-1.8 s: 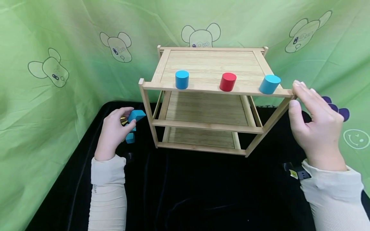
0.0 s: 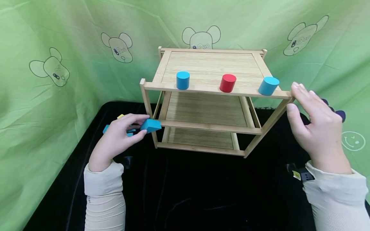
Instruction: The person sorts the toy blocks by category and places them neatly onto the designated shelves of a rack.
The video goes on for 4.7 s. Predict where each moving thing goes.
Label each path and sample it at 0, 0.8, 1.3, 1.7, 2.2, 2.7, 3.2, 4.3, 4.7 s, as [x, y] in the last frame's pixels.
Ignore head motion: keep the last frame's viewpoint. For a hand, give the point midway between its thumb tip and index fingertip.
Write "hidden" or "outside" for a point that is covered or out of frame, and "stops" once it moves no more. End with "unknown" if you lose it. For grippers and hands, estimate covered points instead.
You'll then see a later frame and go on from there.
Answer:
blue triangular block: [151, 125] [168, 123] [178, 124] [187, 122] [201, 121] [214, 119] [225, 120] [242, 126] [245, 127]
left hand: [157, 124] [172, 123] [184, 123] [193, 121] [208, 119] [221, 118] [232, 119] [248, 123] [252, 126]

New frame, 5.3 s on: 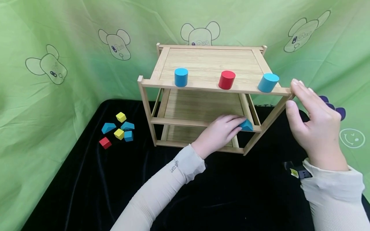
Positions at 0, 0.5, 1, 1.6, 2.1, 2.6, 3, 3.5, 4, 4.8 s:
left hand: [253, 123] [252, 123] [251, 122] [244, 122] [226, 126] [203, 125] [194, 121] [168, 108] [147, 102] [140, 109]

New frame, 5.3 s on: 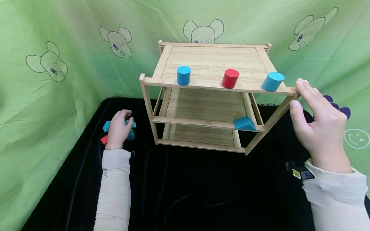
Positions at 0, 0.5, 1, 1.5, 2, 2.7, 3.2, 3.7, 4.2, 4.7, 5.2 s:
blue triangular block: [132, 124] [132, 124] [132, 124] [131, 124] [131, 124] [131, 120] [130, 118] [130, 116] [130, 114] [131, 115] [133, 117]
left hand: [142, 115] [138, 119] [137, 120] [137, 121] [138, 121] [138, 118] [137, 115] [137, 113] [138, 111] [139, 112] [140, 114]

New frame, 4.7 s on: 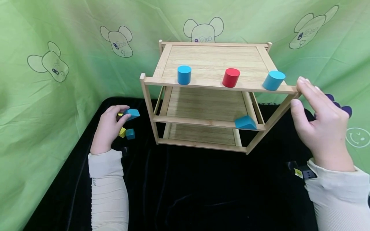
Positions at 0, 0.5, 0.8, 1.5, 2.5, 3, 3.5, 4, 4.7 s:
blue triangular block: [132, 114] [134, 117] [136, 118] [143, 122] [154, 123] [161, 121] [170, 121] [178, 120] [191, 122]
left hand: [139, 112] [141, 114] [142, 115] [149, 119] [160, 120] [167, 119] [176, 118] [185, 118] [198, 120]

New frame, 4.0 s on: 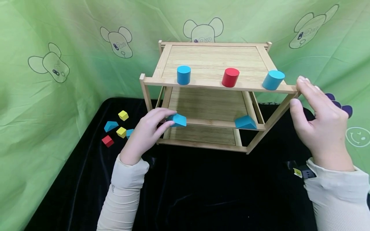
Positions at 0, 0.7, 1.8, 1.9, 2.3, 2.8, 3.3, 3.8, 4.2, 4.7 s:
blue triangular block: [178, 120] [190, 122] [208, 118] [209, 118] [211, 119] [211, 120] [211, 120] [211, 119] [210, 120] [207, 119]
left hand: [184, 118] [198, 120] [216, 116] [217, 116] [219, 116] [220, 117] [220, 117] [219, 117] [217, 116] [207, 117]

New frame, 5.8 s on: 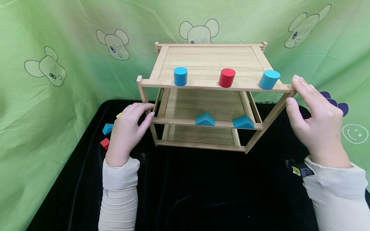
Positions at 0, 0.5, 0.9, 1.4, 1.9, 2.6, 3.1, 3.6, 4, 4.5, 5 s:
left hand: [164, 110] [150, 109] [142, 108] [133, 111] [123, 114] [117, 121] [117, 124] stops

